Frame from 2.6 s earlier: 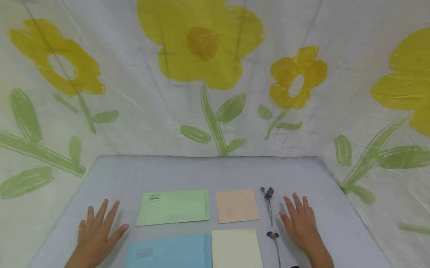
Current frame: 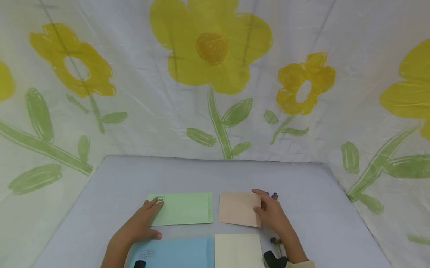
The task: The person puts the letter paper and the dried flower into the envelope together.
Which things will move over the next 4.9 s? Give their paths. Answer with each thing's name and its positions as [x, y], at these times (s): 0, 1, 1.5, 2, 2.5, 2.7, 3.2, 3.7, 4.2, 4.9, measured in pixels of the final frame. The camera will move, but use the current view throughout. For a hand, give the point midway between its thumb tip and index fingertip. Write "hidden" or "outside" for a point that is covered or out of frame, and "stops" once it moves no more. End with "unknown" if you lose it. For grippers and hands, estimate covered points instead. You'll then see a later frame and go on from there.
pink letter paper: [240, 208] [228, 210] [228, 206] [228, 205] [228, 205] [228, 205] [229, 204] [227, 205] stops
right hand: [250, 199] [240, 201] [240, 197] [238, 192] [239, 191] [238, 190] [238, 190] [237, 192] [241, 196] [240, 197]

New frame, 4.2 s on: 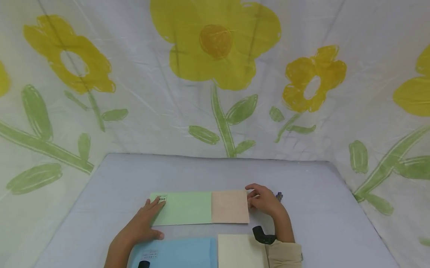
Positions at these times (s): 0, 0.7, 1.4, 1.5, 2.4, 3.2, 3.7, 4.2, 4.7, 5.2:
pink letter paper: [230, 207] [228, 207] [228, 207] [228, 208] [227, 207] [225, 208] [225, 207] [223, 207] stops
right hand: [244, 195] [243, 197] [243, 203] [243, 203] [242, 202] [237, 203] [235, 202] [232, 203] [229, 203] [227, 203]

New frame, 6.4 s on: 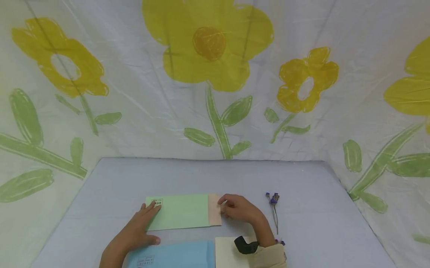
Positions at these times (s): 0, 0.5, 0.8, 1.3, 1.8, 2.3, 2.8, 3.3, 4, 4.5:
right hand: [218, 207] [216, 207] [215, 206] [213, 207] [211, 208] [208, 209] [207, 211] [208, 205] [202, 205] [209, 197]

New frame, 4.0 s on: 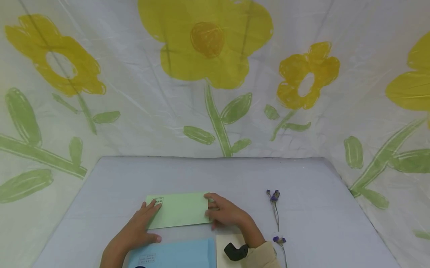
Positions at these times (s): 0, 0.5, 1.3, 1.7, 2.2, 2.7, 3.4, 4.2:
purple dried flower sprig: [275, 205] [275, 205] [275, 205] [271, 198] [267, 191] [257, 200] [243, 198] [231, 199]
right hand: [203, 203] [209, 195] [209, 197] [257, 187] [265, 193] [258, 185] [248, 189] [236, 192]

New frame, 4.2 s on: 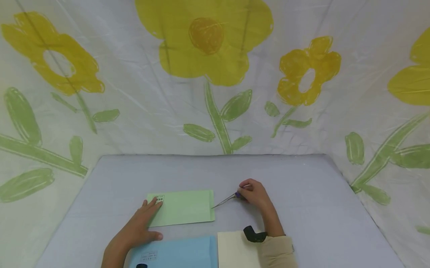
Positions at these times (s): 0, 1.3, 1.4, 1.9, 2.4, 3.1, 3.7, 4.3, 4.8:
purple dried flower sprig: [232, 197] [225, 197] [223, 197] [219, 198] [218, 199] [215, 201] stops
right hand: [237, 189] [228, 191] [228, 191] [224, 193] [223, 193] [218, 195] [219, 196] [216, 197] [214, 198]

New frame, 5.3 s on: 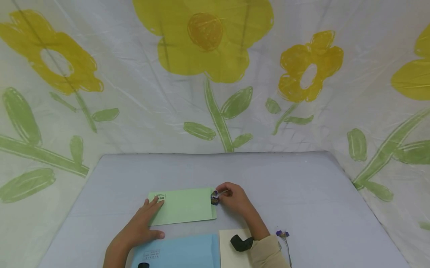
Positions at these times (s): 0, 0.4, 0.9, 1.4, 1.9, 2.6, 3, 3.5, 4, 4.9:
right hand: [216, 194] [217, 193] [215, 193] [215, 195] [212, 196] [214, 193] [211, 194] [209, 194] [210, 191] [209, 186]

